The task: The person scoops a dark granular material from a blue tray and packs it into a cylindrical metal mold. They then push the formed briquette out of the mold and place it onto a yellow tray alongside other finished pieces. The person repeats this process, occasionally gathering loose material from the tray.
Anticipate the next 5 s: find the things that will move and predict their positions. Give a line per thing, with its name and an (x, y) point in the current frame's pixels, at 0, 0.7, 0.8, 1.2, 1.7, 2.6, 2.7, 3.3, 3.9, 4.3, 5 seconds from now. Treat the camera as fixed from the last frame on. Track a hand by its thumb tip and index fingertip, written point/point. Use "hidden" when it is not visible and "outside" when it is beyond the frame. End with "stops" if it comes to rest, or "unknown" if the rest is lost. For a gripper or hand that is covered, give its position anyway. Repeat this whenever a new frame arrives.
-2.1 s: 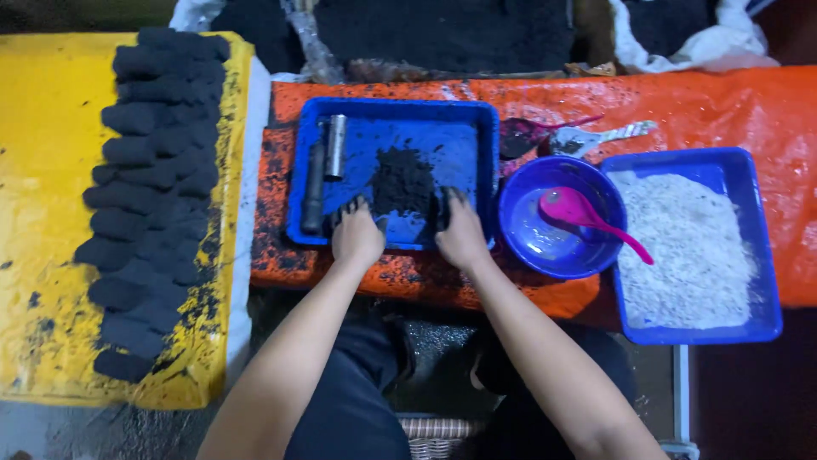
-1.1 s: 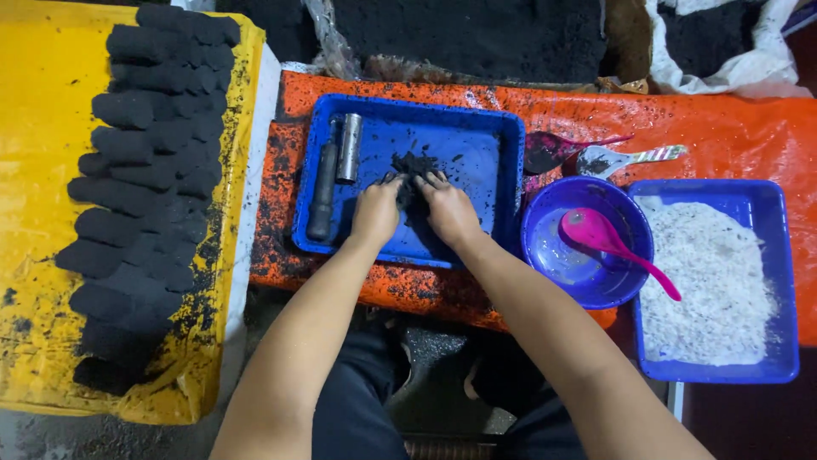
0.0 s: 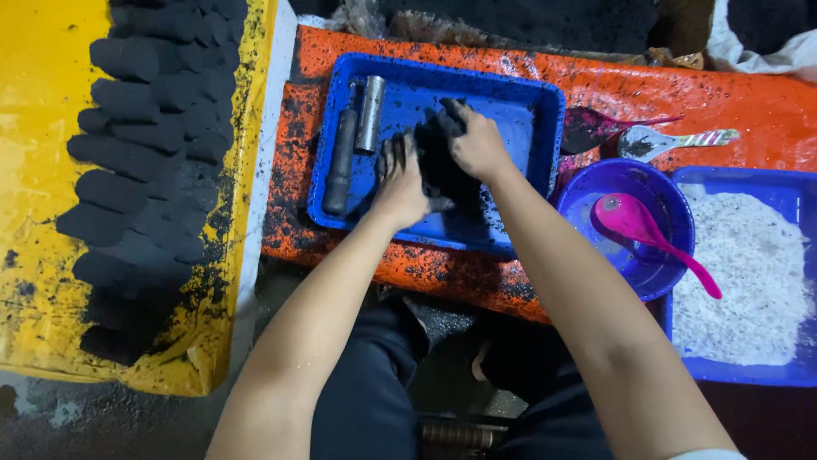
pile of dark granular material: (440, 153) (436, 166) (443, 167) (449, 158) (441, 168) (437, 167) stops
left hand: (455, 204)/(413, 133) (433, 136)/(416, 106) (439, 120)/(434, 111) (438, 144)/(419, 128) (421, 188)/(399, 144) (397, 208)/(388, 162) (387, 215)/(386, 163) (377, 208)/(388, 168) (369, 201)/(381, 169) (412, 213)/(415, 152) (370, 182)/(377, 149)
right hand: (442, 117)/(444, 101) (503, 140)/(500, 133) (500, 135)/(513, 128) (496, 154)/(517, 145) (502, 139)/(523, 118) (505, 143)/(509, 113) (509, 146)/(522, 121) (473, 246)/(476, 251) (507, 205)/(483, 184) (458, 211)/(462, 165) (463, 199)/(464, 177)

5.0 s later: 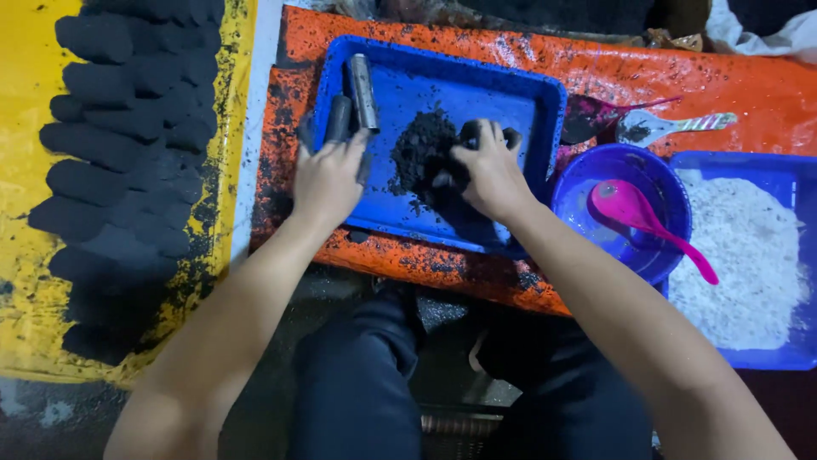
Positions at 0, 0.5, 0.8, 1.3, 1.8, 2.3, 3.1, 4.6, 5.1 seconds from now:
cylindrical metal mold: (363, 93) (360, 86) (383, 113) (394, 150) (423, 162) (462, 150) (517, 152) stops
pile of dark granular material: (425, 153) (427, 156) (442, 165) (442, 165) (442, 165) (442, 165) (452, 163) (443, 160) (438, 159)
left hand: (361, 168)/(368, 133) (352, 104)/(357, 89) (328, 132)/(344, 119) (341, 175)/(354, 158) (375, 172)/(387, 165) (435, 177)/(436, 167) (434, 199)/(438, 157) (408, 148)/(427, 145) (412, 207)/(408, 160)
right hand: (457, 185)/(458, 162) (466, 195)/(459, 165) (448, 126)/(452, 99) (445, 144)/(448, 145) (471, 151)/(471, 161) (453, 153)/(460, 149) (497, 172)/(513, 150) (498, 151)/(521, 129) (497, 151)/(519, 130)

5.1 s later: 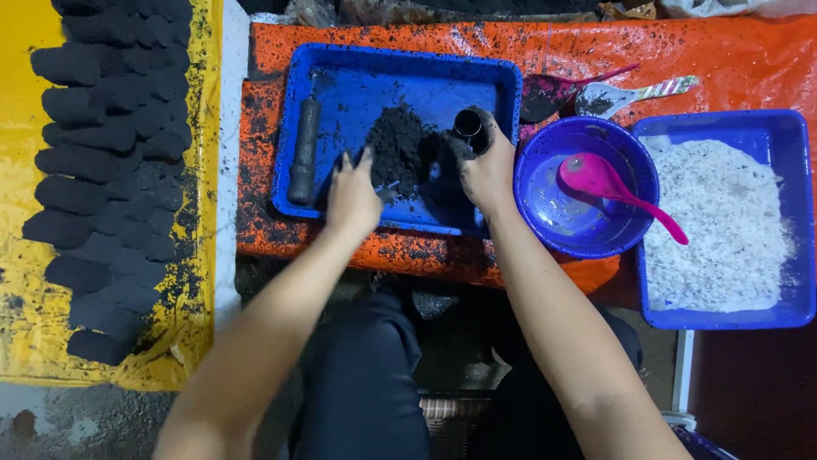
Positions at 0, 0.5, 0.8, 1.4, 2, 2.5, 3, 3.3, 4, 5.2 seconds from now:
pile of dark granular material: (398, 148) (399, 150) (404, 147) (407, 151) (413, 170) (413, 170) (413, 170) (413, 170) (413, 170) (406, 144)
left hand: (378, 196)/(370, 153) (360, 163)/(372, 157) (394, 161)/(389, 130) (382, 143)/(398, 138) (427, 104)/(450, 112) (436, 100)/(452, 111) (440, 102)/(457, 108) (450, 106)/(452, 116) (447, 103)/(465, 110) (384, 156)/(401, 144)

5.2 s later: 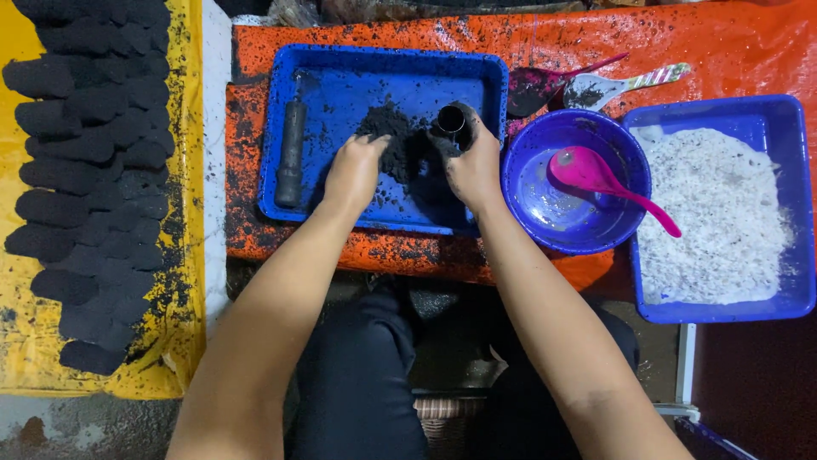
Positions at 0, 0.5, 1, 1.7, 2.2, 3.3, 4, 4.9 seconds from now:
pile of dark granular material: (389, 144) (386, 166) (386, 166) (386, 166) (386, 166) (391, 142) (404, 168) (404, 168)
left hand: (369, 157)/(386, 144) (405, 101)/(426, 97) (429, 97)/(437, 107) (422, 101)/(438, 113) (440, 111)/(468, 109) (372, 152)/(375, 142) (417, 105)/(439, 116) (419, 112)/(427, 103)

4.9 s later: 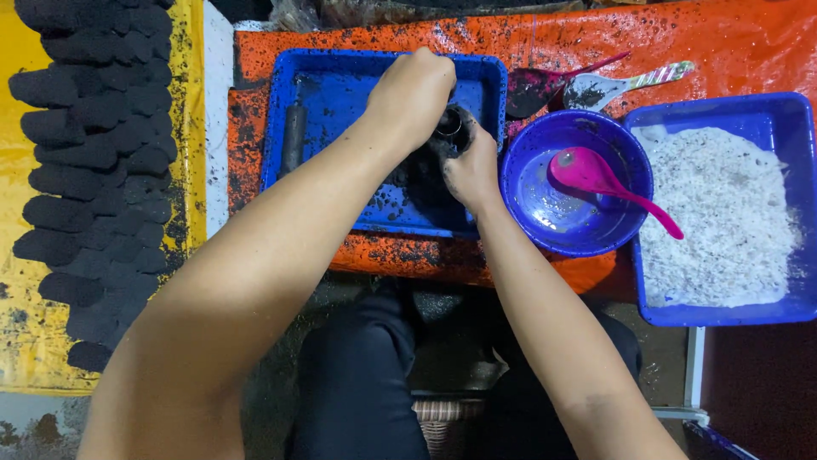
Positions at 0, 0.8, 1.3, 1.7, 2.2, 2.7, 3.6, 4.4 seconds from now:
pile of dark granular material: (406, 172) (406, 172) (395, 139) (394, 143) (390, 173) stops
left hand: (415, 115)/(423, 106) (434, 107)/(467, 94) (402, 168)/(395, 129) (375, 157)/(386, 150) (398, 98)/(423, 99) (418, 103)/(428, 109) (419, 104)/(439, 116) (427, 100)/(448, 114)

